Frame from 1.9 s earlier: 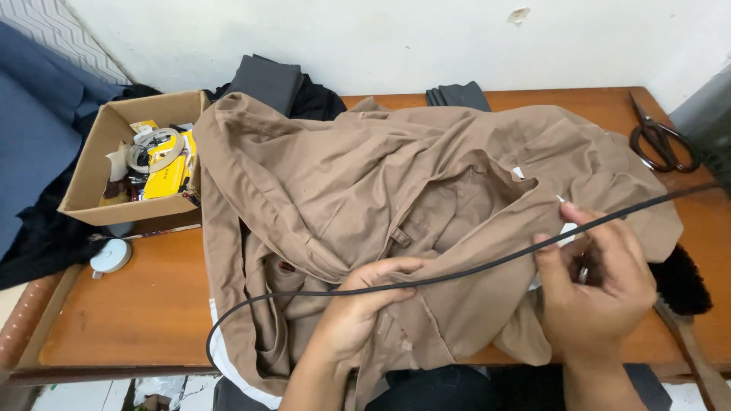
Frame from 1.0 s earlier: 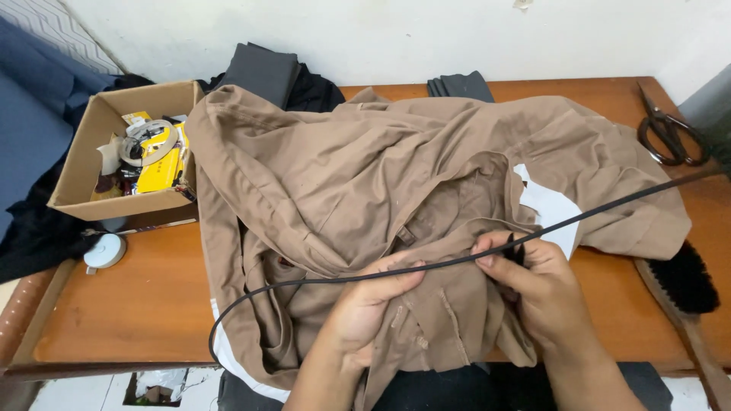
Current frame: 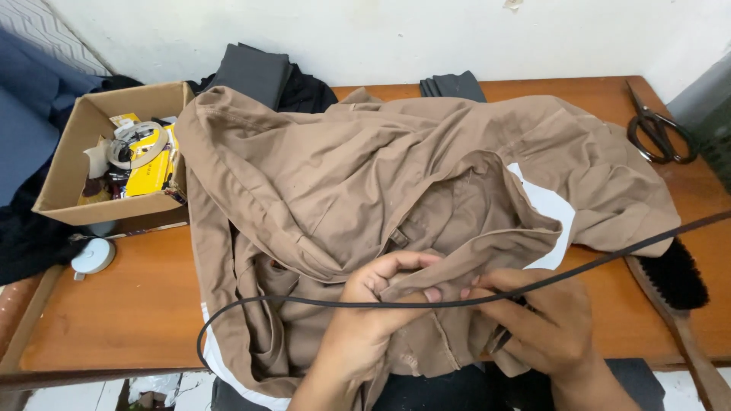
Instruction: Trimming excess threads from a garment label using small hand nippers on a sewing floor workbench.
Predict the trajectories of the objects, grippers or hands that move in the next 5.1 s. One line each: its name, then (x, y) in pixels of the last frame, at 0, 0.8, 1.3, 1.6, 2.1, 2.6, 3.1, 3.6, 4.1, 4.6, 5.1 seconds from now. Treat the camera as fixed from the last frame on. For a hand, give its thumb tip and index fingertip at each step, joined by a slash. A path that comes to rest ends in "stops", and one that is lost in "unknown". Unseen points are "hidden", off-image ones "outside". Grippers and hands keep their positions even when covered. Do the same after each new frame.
small black thread nippers: (520, 304) (546, 329) (484, 329) (471, 322) (472, 318) (478, 317) (505, 315) (500, 324) (504, 325) (508, 325) (488, 312)
left hand: (441, 295)/(439, 264) (448, 308)/(432, 278) (451, 309)/(431, 283) (446, 307)/(429, 285) (444, 307)/(430, 282) (446, 306)/(428, 282) (438, 306)/(436, 276) (420, 299)/(416, 251) (446, 334)/(451, 299) (453, 319)/(454, 300) (432, 281)/(427, 260)
right hand: (473, 295)/(470, 293) (497, 333)/(498, 299) (471, 338)/(486, 307) (455, 326)/(470, 308) (456, 325)/(472, 307) (463, 329)/(478, 312) (453, 317)/(473, 295) (462, 307)/(455, 297) (465, 308)/(463, 301) (468, 304)/(464, 297) (469, 277)/(447, 239)

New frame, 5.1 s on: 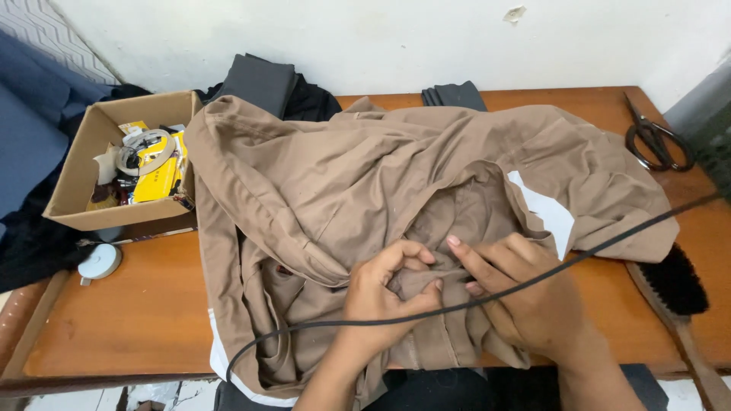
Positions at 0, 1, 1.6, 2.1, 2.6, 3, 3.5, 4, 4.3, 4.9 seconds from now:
small black thread nippers: (492, 312) (456, 289) (455, 288) (461, 285) (465, 281) (455, 290) (462, 286) (496, 283) (511, 281) (507, 316)
left hand: (436, 283)/(431, 263) (443, 290)/(448, 281) (443, 291)/(448, 282) (445, 295)/(448, 282) (444, 298)/(442, 278) (447, 300)/(443, 281) (450, 297)/(446, 280) (446, 338)/(445, 246) (431, 320)/(414, 247) (419, 298)/(405, 259)
right hand: (473, 280)/(451, 242) (459, 290)/(454, 277) (460, 289)/(454, 278) (465, 285)/(456, 278) (459, 289)/(461, 270) (459, 289)/(453, 281) (468, 283)/(459, 277) (465, 312)/(458, 248) (467, 283)/(473, 271) (456, 301)/(452, 295)

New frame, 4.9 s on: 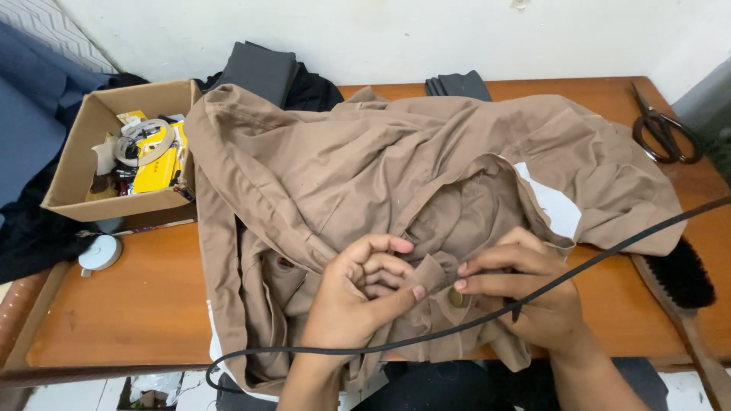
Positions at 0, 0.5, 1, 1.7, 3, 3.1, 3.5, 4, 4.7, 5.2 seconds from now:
small black thread nippers: (515, 308) (512, 347) (523, 352) (522, 334) (492, 294) (496, 299) (508, 344) (501, 303) (491, 292) (493, 286)
left hand: (424, 290)/(410, 250) (439, 282)/(436, 259) (447, 298)/(435, 259) (450, 317)/(436, 263) (421, 305)/(429, 286) (426, 301)/(430, 290) (436, 292)/(451, 289) (416, 278)/(431, 276) (423, 290)/(434, 282) (434, 289)/(437, 277)
right hand: (463, 293)/(458, 287) (454, 322)/(456, 315) (469, 324)/(461, 319) (465, 320)/(462, 312) (466, 293)/(439, 278) (454, 289)/(451, 288) (476, 304)/(466, 293) (448, 293)/(452, 277) (477, 284)/(461, 280) (476, 282)/(462, 275)

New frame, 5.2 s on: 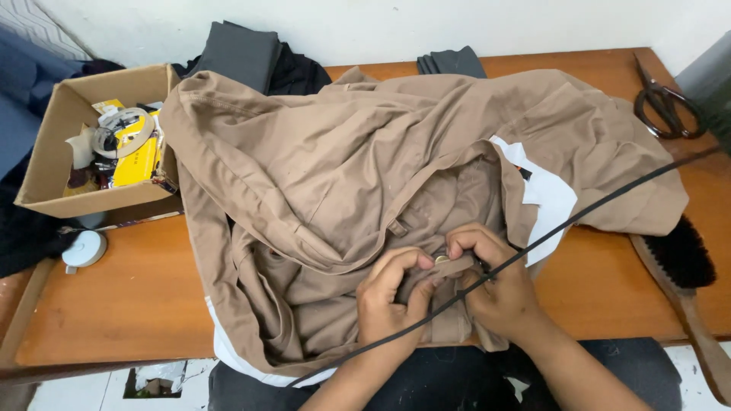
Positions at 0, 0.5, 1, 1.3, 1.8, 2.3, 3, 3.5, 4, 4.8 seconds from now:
small black thread nippers: (487, 272) (493, 275) (515, 272) (513, 262) (509, 257) (507, 244) (489, 246) (482, 241) (492, 253) (499, 251)
left hand: (426, 276)/(429, 265) (435, 270)/(441, 265) (452, 264)/(457, 268) (449, 265)/(447, 254) (444, 264)/(444, 254) (449, 264)/(446, 253) (448, 261)/(450, 260) (445, 267)/(451, 260) (442, 271)/(443, 262) (452, 266)/(451, 260)
right hand: (469, 268)/(454, 261) (466, 258)/(465, 263) (478, 251)/(478, 257) (468, 252)/(470, 248) (466, 258)/(463, 243) (466, 252)/(464, 245) (459, 249)/(460, 252) (461, 252)/(464, 257) (472, 260)/(472, 257) (479, 250)/(477, 255)

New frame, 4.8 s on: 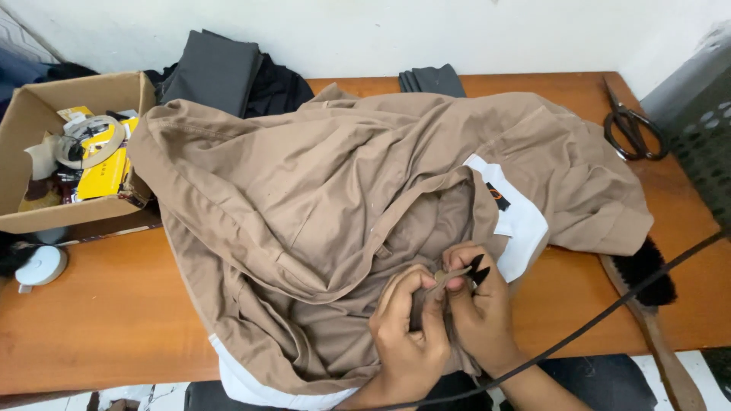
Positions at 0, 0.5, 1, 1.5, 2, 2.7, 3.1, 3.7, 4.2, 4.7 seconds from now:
small black thread nippers: (475, 272) (503, 296) (487, 335) (490, 325) (493, 317) (501, 312) (495, 305) (498, 277) hidden hidden
left hand: (428, 288)/(428, 282) (446, 317)/(439, 308) (402, 274)/(405, 292) (412, 278)/(421, 291) (417, 287)/(409, 260) (427, 303)/(430, 276) (447, 320)/(443, 273) (432, 297)/(438, 289) (438, 301)/(439, 292) (428, 298)/(430, 309)
right hand: (455, 271)/(454, 275) (448, 294)/(486, 280) (445, 309)/(449, 315) (495, 394)/(472, 374) (448, 317)/(445, 295) (452, 315)/(451, 309) (451, 307)/(459, 305) (475, 270)/(457, 270) (459, 319)/(448, 315) (454, 324)/(451, 313)

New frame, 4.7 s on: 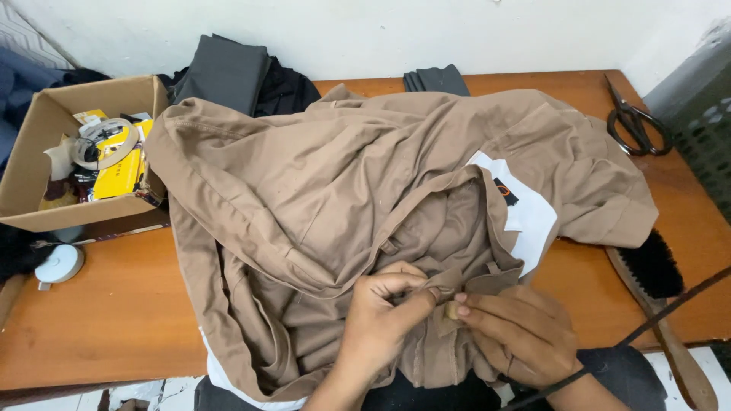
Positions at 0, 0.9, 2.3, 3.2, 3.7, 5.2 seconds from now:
small black thread nippers: hidden hidden (515, 310) (494, 310) (509, 308) (491, 321)
left hand: (437, 291)/(439, 301) (447, 297)/(457, 300) (415, 338)/(447, 308) (424, 306)/(450, 299) (451, 303)/(463, 304) (417, 303)/(442, 309)
right hand: (463, 315)/(460, 305) (468, 319)/(472, 301) (460, 306)/(472, 304) (480, 309)/(472, 305) (487, 293)/(479, 294) (479, 305)/(464, 305)

